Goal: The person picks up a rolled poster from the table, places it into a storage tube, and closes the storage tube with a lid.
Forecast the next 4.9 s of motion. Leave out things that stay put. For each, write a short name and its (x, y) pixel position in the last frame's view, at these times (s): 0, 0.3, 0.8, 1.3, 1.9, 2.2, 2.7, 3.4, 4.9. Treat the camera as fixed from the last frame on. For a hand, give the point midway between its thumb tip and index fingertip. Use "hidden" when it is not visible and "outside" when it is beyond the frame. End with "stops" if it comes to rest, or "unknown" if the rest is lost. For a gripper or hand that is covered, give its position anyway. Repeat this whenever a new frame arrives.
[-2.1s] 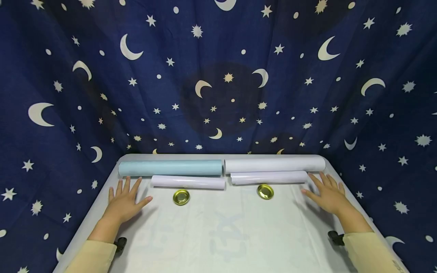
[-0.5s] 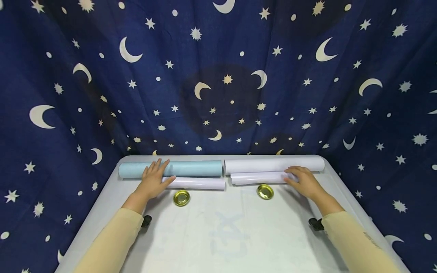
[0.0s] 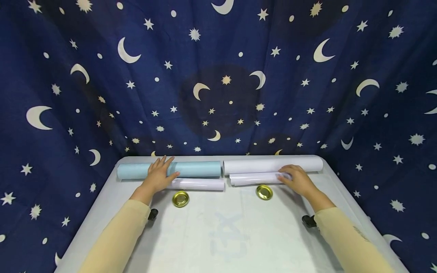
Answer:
left hand: (183, 165) (185, 164) (190, 164) (191, 166) (192, 167) (192, 167) (192, 169) (193, 169) (186, 173)

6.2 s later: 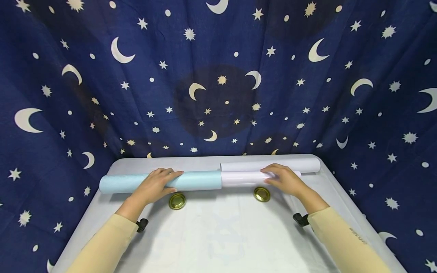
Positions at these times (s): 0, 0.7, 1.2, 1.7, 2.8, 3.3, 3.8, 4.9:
light blue storage tube: (162, 181) (164, 185) (166, 188) (167, 190) (169, 191) stops
rolled white poster: (258, 178) (249, 180) (247, 181) (243, 181) (237, 183) stops
left hand: (186, 182) (187, 185) (189, 187) (191, 189) stops
right hand: (270, 177) (263, 178) (260, 180) (256, 180) (248, 181) (250, 180) (266, 175) (277, 176)

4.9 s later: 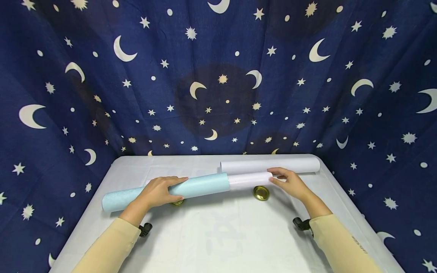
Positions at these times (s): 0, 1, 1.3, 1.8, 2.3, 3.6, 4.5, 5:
right hand: (276, 175) (266, 176) (262, 178) (256, 180) (253, 182) (249, 185) (246, 187) (242, 188)

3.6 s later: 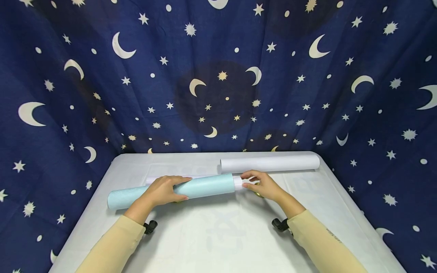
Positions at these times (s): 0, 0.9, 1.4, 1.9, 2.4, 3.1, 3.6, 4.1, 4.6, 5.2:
light blue storage tube: (173, 190) (173, 191) (173, 191) (172, 191) (170, 191) (169, 191) (169, 194) (170, 199) hidden hidden
right hand: (249, 182) (245, 184) (242, 185) (245, 183) (258, 179) (268, 184) (270, 188) (270, 190) stops

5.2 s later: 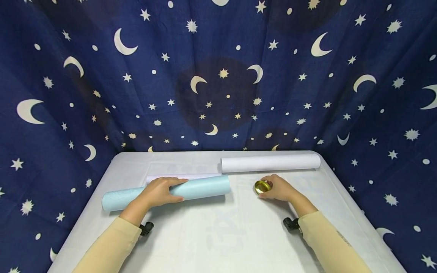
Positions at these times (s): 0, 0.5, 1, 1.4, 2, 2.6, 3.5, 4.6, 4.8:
round gold lid: (263, 187) (264, 184) (263, 183) (260, 179) (254, 179) (248, 180) (239, 182) (235, 186) (235, 186)
right hand: (267, 189) (269, 187) (268, 185) (266, 182) (261, 180) (255, 181) (246, 184) (241, 186) (240, 186)

